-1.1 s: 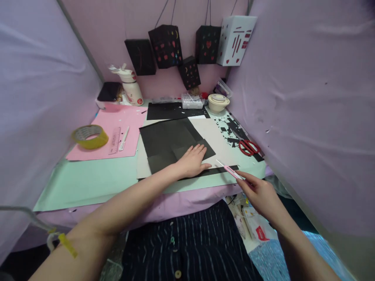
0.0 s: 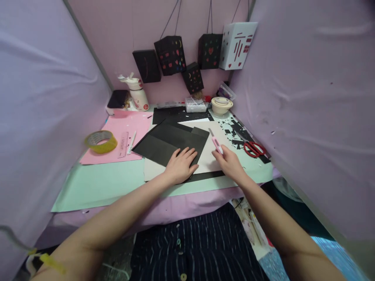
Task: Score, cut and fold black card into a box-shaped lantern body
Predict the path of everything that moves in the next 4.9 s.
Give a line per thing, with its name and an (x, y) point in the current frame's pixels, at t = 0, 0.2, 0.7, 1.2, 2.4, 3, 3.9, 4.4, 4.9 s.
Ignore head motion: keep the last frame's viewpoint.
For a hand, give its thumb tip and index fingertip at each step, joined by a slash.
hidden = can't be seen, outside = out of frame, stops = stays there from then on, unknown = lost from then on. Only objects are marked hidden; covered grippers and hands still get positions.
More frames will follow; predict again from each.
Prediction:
pink craft knife: (217, 144) (195, 137) (194, 138) (194, 138) (194, 136) (216, 146) (209, 188) (210, 185) (208, 182)
left hand: (197, 165)/(198, 154) (198, 165)/(199, 158) (196, 182)/(196, 169) (190, 178)/(193, 172) (188, 184)/(190, 184) (193, 159)/(194, 154) (194, 155)/(197, 152) (199, 165)/(198, 153) (199, 165)/(198, 152)
right hand: (212, 151)/(215, 156) (196, 143)/(199, 144) (194, 145)/(198, 144) (194, 144)/(197, 144) (194, 143)/(198, 142) (213, 152)/(215, 149) (212, 197)/(206, 184) (217, 195)/(209, 181) (215, 194)/(207, 179)

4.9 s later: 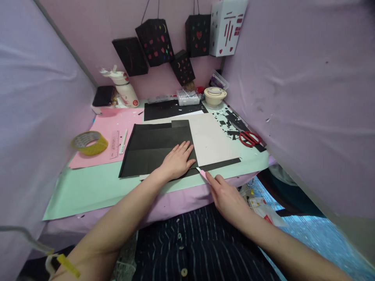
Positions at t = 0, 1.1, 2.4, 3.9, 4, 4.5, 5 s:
black folded card sheet: (161, 148) (162, 147) (164, 143) (167, 145) stops
pink craft knife: (204, 176) (204, 172) (199, 174) (199, 172) (199, 172) (198, 174) (197, 174)
left hand: (195, 159)/(193, 146) (194, 161)/(193, 147) (190, 169)/(194, 153) (187, 176)/(195, 159) (187, 176)/(196, 159) (189, 167)/(194, 163) (188, 162)/(194, 161)

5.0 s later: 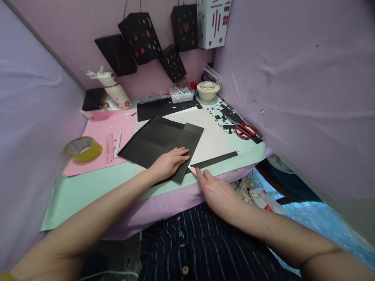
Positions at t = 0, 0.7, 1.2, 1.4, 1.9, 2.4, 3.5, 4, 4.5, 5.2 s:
black folded card sheet: (163, 145) (164, 145) (166, 144) (166, 144) (165, 144) hidden (165, 144) (163, 144) (168, 147) (171, 143)
pink craft knife: (194, 171) (196, 169) (196, 169) (196, 168) (198, 167) (199, 167) (199, 166) (218, 167) (207, 162) (211, 107)
right hand: (211, 183)/(197, 169) (213, 180)/(197, 166) (213, 179)/(198, 167) (213, 178)/(198, 165) (214, 175)/(199, 164) (216, 174)/(200, 163) (217, 173)/(200, 162) (226, 175)/(215, 163) (201, 165)/(201, 165) (201, 118)/(206, 117)

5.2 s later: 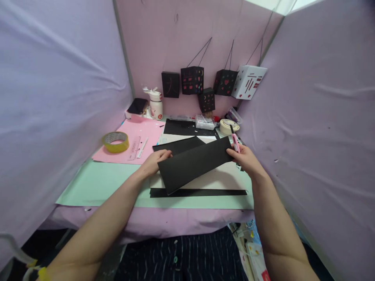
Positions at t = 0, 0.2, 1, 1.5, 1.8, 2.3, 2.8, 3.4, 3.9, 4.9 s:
black folded card sheet: (193, 162) (196, 150) (194, 141) (194, 151) (191, 160) (191, 168) (187, 164) (183, 162) (183, 163) (185, 164)
pink craft knife: (236, 143) (241, 139) (237, 153) (243, 150) (230, 151) (228, 151) (210, 152) (193, 190) (197, 186) (216, 199)
left hand: (173, 152)/(173, 159) (145, 154)/(171, 156) (169, 153)/(172, 149) (170, 153)/(171, 150) (174, 153)/(175, 144) (175, 168)/(178, 155) (168, 164)/(160, 150) (179, 179)/(188, 175) (188, 201)/(191, 181) (206, 211)/(203, 180)
right hand: (226, 149)/(229, 149) (230, 143)/(234, 144) (227, 165)/(232, 160) (226, 154)/(234, 160) (221, 154)/(225, 161) (221, 154)/(226, 163) (208, 156)/(210, 158) (194, 191)/(187, 184) (196, 191)/(189, 180) (219, 200)/(210, 189)

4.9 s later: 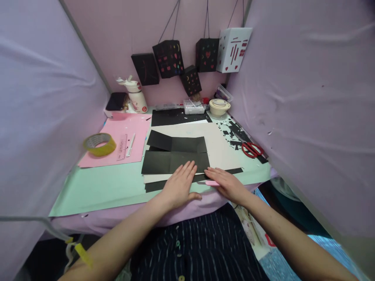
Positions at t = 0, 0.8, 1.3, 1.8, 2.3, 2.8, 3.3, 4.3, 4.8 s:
pink craft knife: (211, 183) (224, 170) (220, 174) (221, 175) (223, 171) (224, 171) (224, 173) (221, 174) (219, 175)
left hand: (203, 196)/(197, 167) (202, 191)/(198, 165) (202, 191)/(198, 167) (202, 187)/(201, 169) (206, 191)/(212, 166) (207, 193)/(212, 165) unknown
right hand: (214, 184)/(204, 174) (229, 175)/(224, 173) (224, 178)/(217, 171) (227, 179)/(219, 173) (231, 173)/(223, 168) (231, 174)/(224, 169) (231, 176)/(224, 171) (227, 177)/(220, 171) (224, 178)/(218, 171)

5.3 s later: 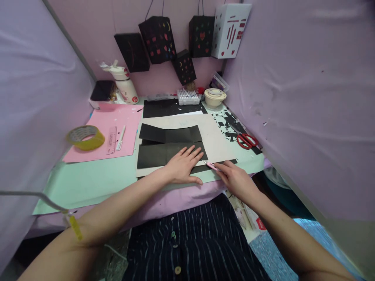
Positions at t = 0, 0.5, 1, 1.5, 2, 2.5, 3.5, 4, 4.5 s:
black folded card sheet: (172, 146) (171, 148) (170, 147) (168, 151) (167, 152) (167, 152) (174, 141) (167, 138) (167, 139)
pink craft knife: (212, 166) (212, 167) (209, 168) (209, 169) (209, 169) (213, 168) (196, 181) stops
left hand: (203, 185)/(204, 154) (206, 183)/(202, 151) (203, 185)/(199, 152) (207, 185)/(197, 151) (207, 185)/(197, 150) (208, 181)/(197, 150) (179, 151)/(189, 146) (179, 149)/(187, 143) (188, 152)/(188, 144)
right hand: (217, 170)/(212, 164) (217, 171)/(212, 166) (214, 174)/(210, 166) (213, 175)/(209, 168) (214, 175)/(210, 169) (219, 174)/(215, 169) (202, 187)/(198, 173) (196, 188)/(193, 174) (196, 186)/(194, 172)

